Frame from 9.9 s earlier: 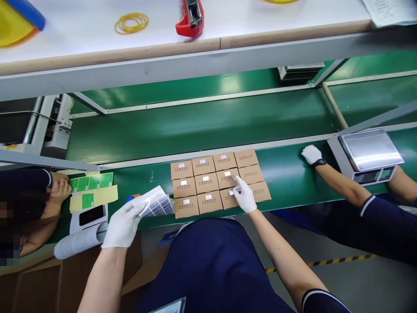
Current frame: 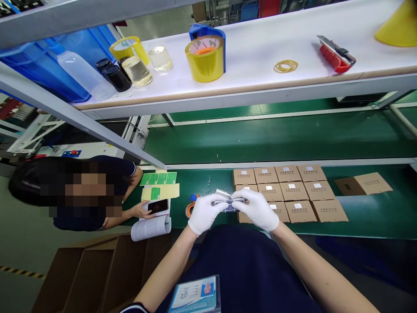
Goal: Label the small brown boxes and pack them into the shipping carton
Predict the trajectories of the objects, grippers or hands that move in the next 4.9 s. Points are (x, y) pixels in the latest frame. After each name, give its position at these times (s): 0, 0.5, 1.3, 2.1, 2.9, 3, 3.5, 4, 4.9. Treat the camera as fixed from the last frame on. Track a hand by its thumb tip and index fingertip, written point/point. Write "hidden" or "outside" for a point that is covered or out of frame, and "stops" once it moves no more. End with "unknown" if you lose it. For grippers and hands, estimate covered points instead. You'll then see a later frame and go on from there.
sheet of white labels: (227, 202) (229, 205) (228, 201) (219, 201) (224, 185) stops
pair of small brown boxes: hidden hidden hidden (361, 181) (361, 181) (361, 181) (361, 181) (361, 181) (349, 179)
left hand: (227, 203)/(229, 203) (227, 202)/(226, 201) (226, 198)/(228, 199) (228, 202)/(230, 199) (225, 180)/(213, 174) (248, 188)/(239, 179) (270, 201)/(260, 191) unknown
right hand: (235, 202)/(232, 201) (234, 200)/(236, 201) (236, 197)/(232, 183) (228, 202)/(222, 185) (356, 201)/(357, 186) (351, 199)/(349, 185) (341, 197)/(334, 184) (343, 198)/(333, 183) (355, 168)/(369, 156)

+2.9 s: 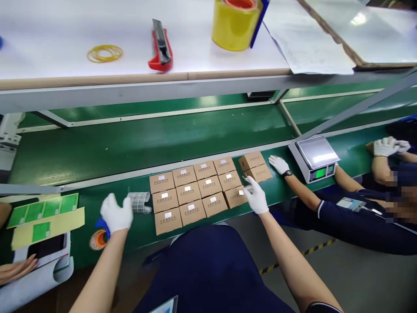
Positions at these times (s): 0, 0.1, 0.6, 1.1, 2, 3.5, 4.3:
pair of small brown boxes: (255, 167) (255, 167) (255, 167) (255, 167) (251, 167) (245, 170) (246, 171)
left hand: (130, 197)/(115, 193) (157, 200)/(148, 192) (186, 205)/(178, 197) unknown
right hand: (245, 190)/(247, 177) (244, 188)/(244, 176) (241, 187)/(237, 176) (241, 188)/(233, 176) (252, 159)/(260, 147) (245, 155)/(240, 150) (254, 163)/(253, 166)

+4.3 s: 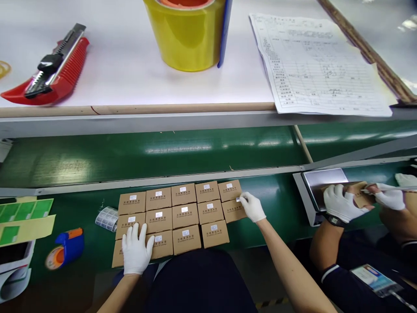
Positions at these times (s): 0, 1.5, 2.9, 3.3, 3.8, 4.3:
stack of small brown boxes: (130, 224) (130, 224) (109, 235) outside outside outside
left hand: (151, 236)/(145, 225) (151, 238)/(146, 226) (98, 202)/(109, 207) outside/(14, 292) outside outside
right hand: (242, 197)/(241, 199) (247, 208)/(251, 205) (95, 250)/(120, 232) outside/(70, 301) outside outside

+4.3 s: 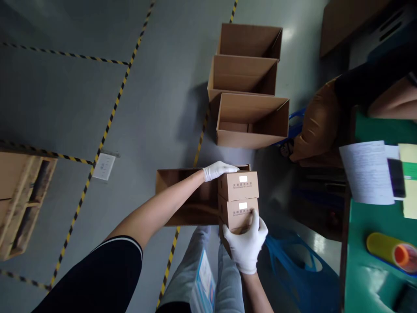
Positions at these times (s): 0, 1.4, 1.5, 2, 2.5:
stack of small brown boxes: (239, 200) (223, 187) (223, 187) (225, 184) (227, 184)
left hand: (237, 170)/(240, 169) (226, 180)/(231, 174) (226, 182)/(231, 177) (215, 175)/(222, 180) (222, 176)/(217, 174)
right hand: (227, 221)/(255, 208) (214, 195)/(230, 186) (214, 193)/(229, 185) (214, 192)/(230, 185) (220, 190)/(233, 180)

